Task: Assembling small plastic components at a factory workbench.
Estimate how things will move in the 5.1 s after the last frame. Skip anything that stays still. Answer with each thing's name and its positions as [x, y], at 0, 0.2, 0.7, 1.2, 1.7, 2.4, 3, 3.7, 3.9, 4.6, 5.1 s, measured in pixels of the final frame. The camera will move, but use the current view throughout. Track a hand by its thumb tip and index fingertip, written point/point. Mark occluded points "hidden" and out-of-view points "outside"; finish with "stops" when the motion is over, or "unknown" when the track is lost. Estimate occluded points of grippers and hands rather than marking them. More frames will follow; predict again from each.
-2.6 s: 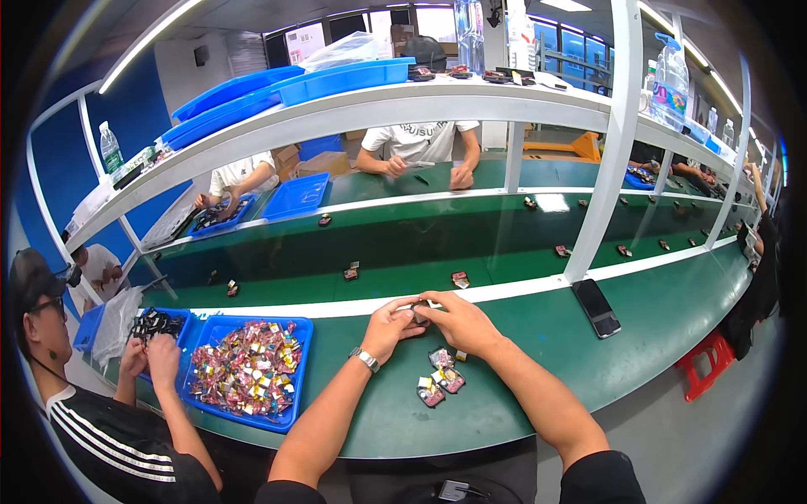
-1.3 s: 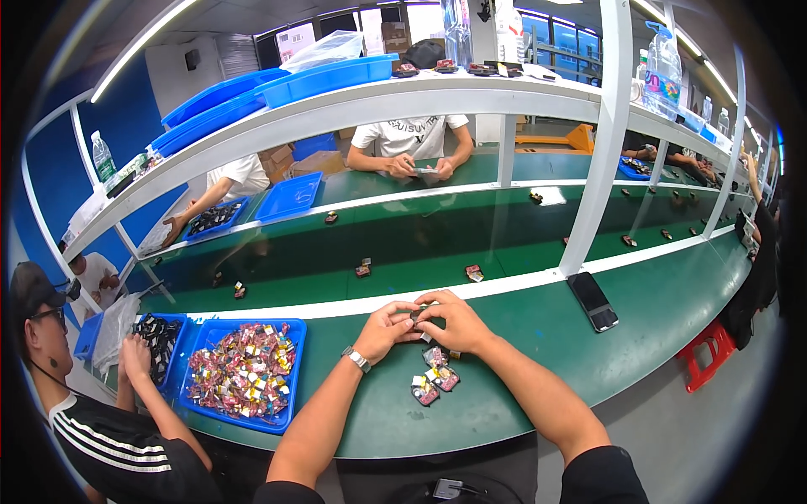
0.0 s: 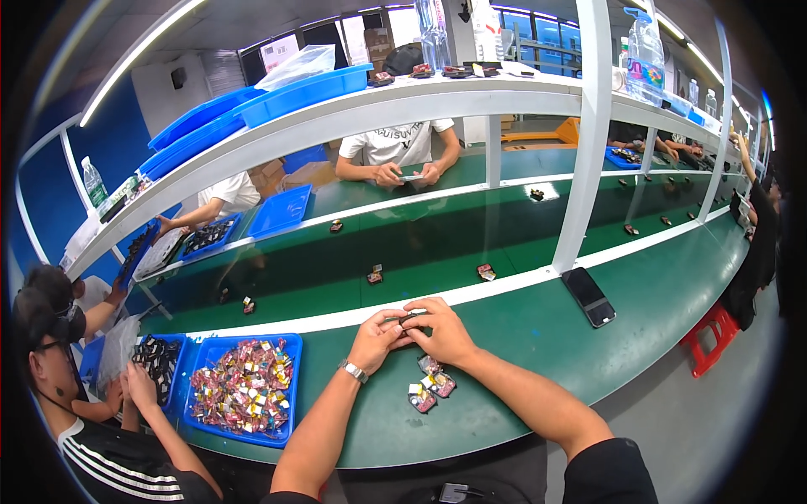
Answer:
black plastic shell with pink circuit board: [409, 320] [409, 317] [407, 323] [403, 325] [406, 319] [433, 293] [457, 268] stops
black plastic shell with pink circuit board: [375, 275] [375, 275] [375, 275] [375, 275] [375, 275] [395, 267] [388, 336] [400, 326] [404, 329] [410, 324] [412, 323]
left hand: [402, 326]/[404, 314] [403, 324]/[405, 312] [404, 324]/[409, 311] [402, 324]/[406, 312] [401, 321]/[403, 309] [390, 312]/[391, 306] [403, 320]/[414, 313] stops
right hand: [412, 332]/[407, 325] [411, 330]/[407, 324] [418, 327]/[413, 320] [415, 326]/[412, 321] [415, 327]/[411, 318] [407, 273]/[426, 259] [423, 336]/[409, 307] [422, 324]/[417, 316] [422, 324]/[420, 320] [422, 334]/[421, 330] [416, 331]/[416, 326]

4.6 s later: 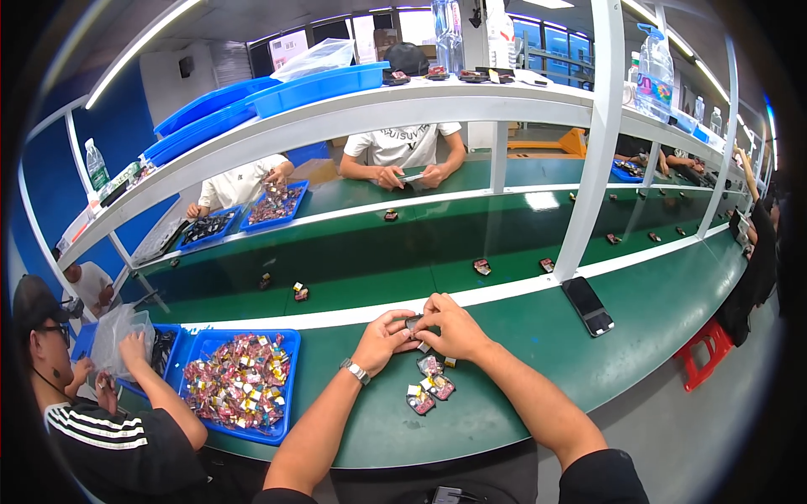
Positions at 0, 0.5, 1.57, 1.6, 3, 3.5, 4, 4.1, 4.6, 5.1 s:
black plastic shell with pink circuit board: [415, 325] [416, 324] [416, 319] [416, 318] [412, 320] [426, 267] [454, 266] stops
black plastic shell with pink circuit board: [301, 294] [301, 294] [301, 294] [301, 294] [301, 294] [301, 294] [348, 283] [353, 284] [390, 324] [406, 317]
left hand: [410, 332]/[413, 315] [406, 327]/[410, 314] [401, 326]/[403, 313] [401, 326]/[403, 313] [403, 325]/[405, 312] [389, 311]/[391, 301] [364, 304]/[359, 306] [357, 306]/[353, 307] [395, 320]/[405, 311] [395, 321]/[398, 309]
right hand: [422, 336]/[421, 332] [416, 333]/[416, 328] [409, 333]/[406, 324] [409, 333]/[406, 325] [413, 327]/[413, 321] [429, 274]/[431, 267] [359, 290]/[373, 277] [370, 290]/[380, 277] [413, 329]/[405, 313] [413, 327]/[406, 317]

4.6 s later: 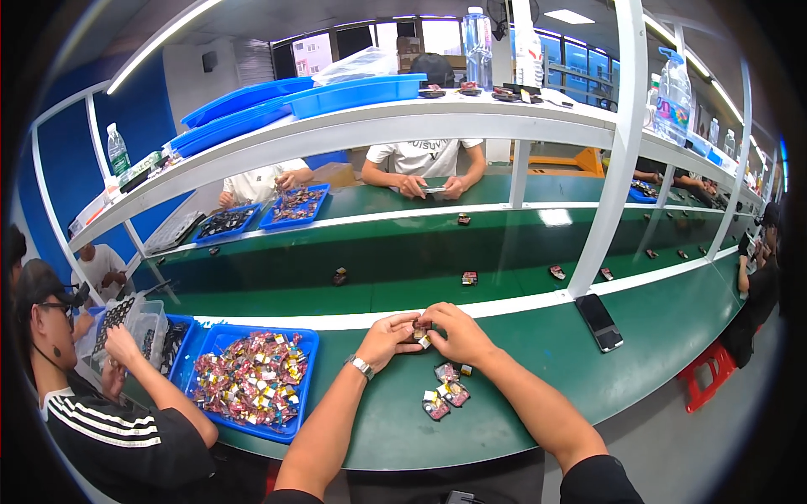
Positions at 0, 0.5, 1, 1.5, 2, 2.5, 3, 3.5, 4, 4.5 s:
black plastic shell with pink circuit board: [421, 329] [438, 322] [435, 324] [435, 321] [440, 326] [438, 324] [433, 323] stops

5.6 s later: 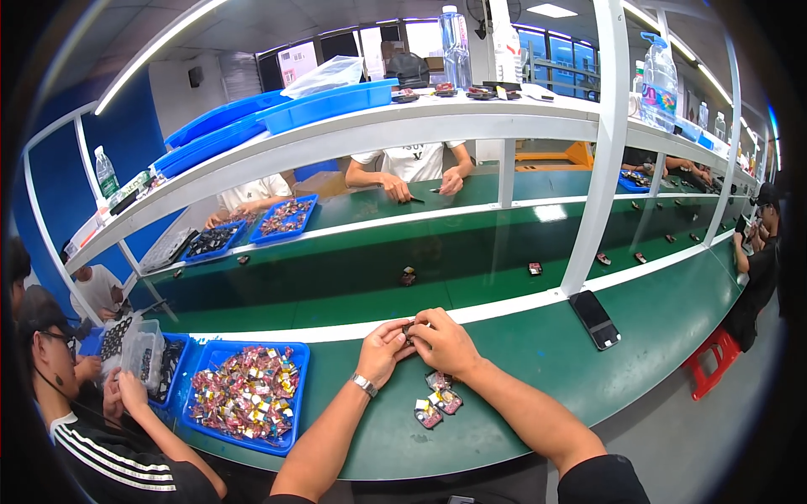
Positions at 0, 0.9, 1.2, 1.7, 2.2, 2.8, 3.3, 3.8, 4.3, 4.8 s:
black plastic shell with pink circuit board: [409, 331] [411, 333] [411, 328] hidden hidden [489, 289] stops
black plastic shell with pink circuit board: [407, 276] [407, 276] [407, 276] [407, 276] [392, 304] [413, 341] [418, 343] [419, 343] [426, 348] [439, 343]
left hand: [404, 334]/[407, 322] [403, 334]/[407, 322] [400, 334]/[400, 321] [404, 329]/[404, 319] [391, 320]/[401, 319] [408, 334]/[411, 330] [409, 335]/[417, 324] [413, 339]/[419, 326] [413, 344]/[418, 332] [409, 339]/[415, 331]
right hand: [417, 341]/[416, 333] [419, 340]/[416, 333] [410, 339]/[408, 326] [446, 288]/[457, 266] [428, 312]/[418, 280] [429, 331]/[426, 317] [429, 347]/[418, 338] [428, 352]/[424, 345] [426, 352]/[423, 348] [419, 351]/[418, 345]

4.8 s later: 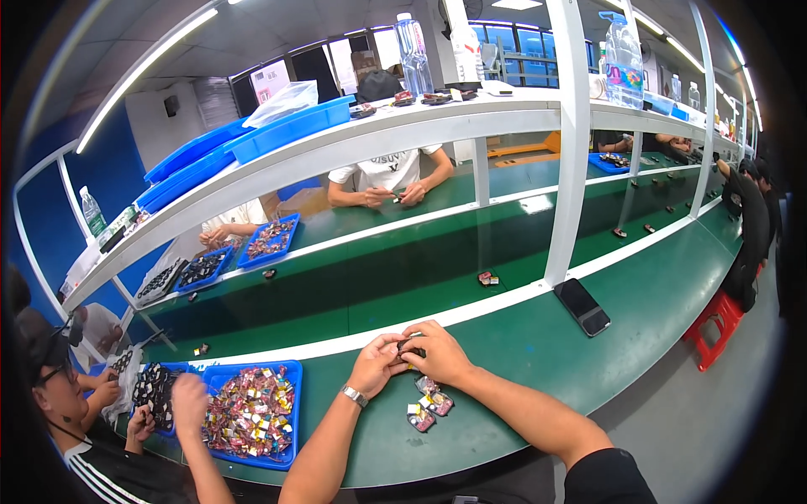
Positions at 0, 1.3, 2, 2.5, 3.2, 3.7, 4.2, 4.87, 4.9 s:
black plastic shell with pink circuit board: [409, 349] [405, 349] [406, 345] [401, 341] [397, 340] [398, 341] [400, 344] [419, 297] [423, 292]
left hand: [396, 346]/[402, 338] [399, 349]/[401, 346] [396, 348]/[397, 337] [395, 345]/[396, 335] [389, 344]/[388, 334] [394, 343]/[394, 332] [397, 344]/[397, 333] [383, 334]/[383, 325] [381, 333]/[381, 325]
right hand: [407, 357]/[405, 351] [408, 356]/[406, 351] [406, 354]/[402, 347] [404, 353]/[399, 347] [405, 351]/[400, 341] [407, 348]/[405, 340] [408, 346]/[408, 341] [416, 298]/[421, 289] [420, 288]/[427, 280]

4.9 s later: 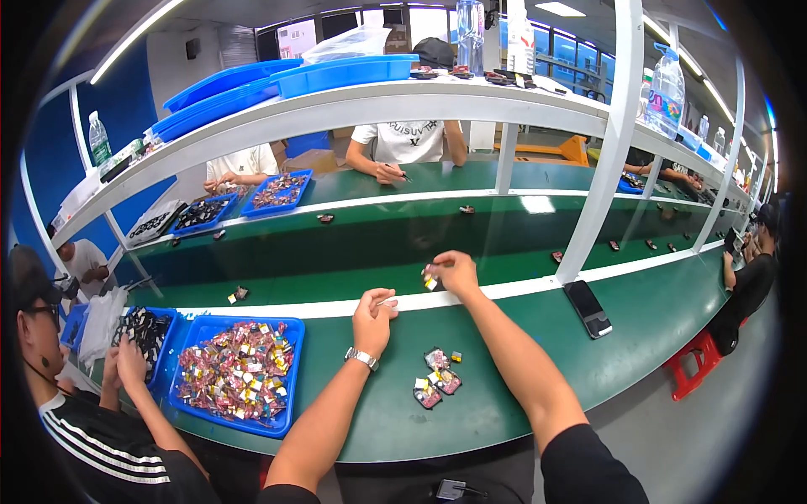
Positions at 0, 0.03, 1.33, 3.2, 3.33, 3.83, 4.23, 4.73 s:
black plastic shell with pink circuit board: [431, 272] [434, 268] [543, 250] stops
black plastic shell with pink circuit board: [438, 359] [438, 359] [428, 322] [427, 326] [426, 326] [429, 322] stops
left hand: [391, 304]/[392, 294] [389, 303]/[390, 294] [416, 321]/[422, 306] [418, 326]/[420, 322] [418, 327]/[420, 323] [415, 324]/[419, 312] stops
right hand: [427, 272]/[433, 265] [432, 263]/[439, 257] [436, 328]/[429, 317] [428, 332]/[426, 326] stops

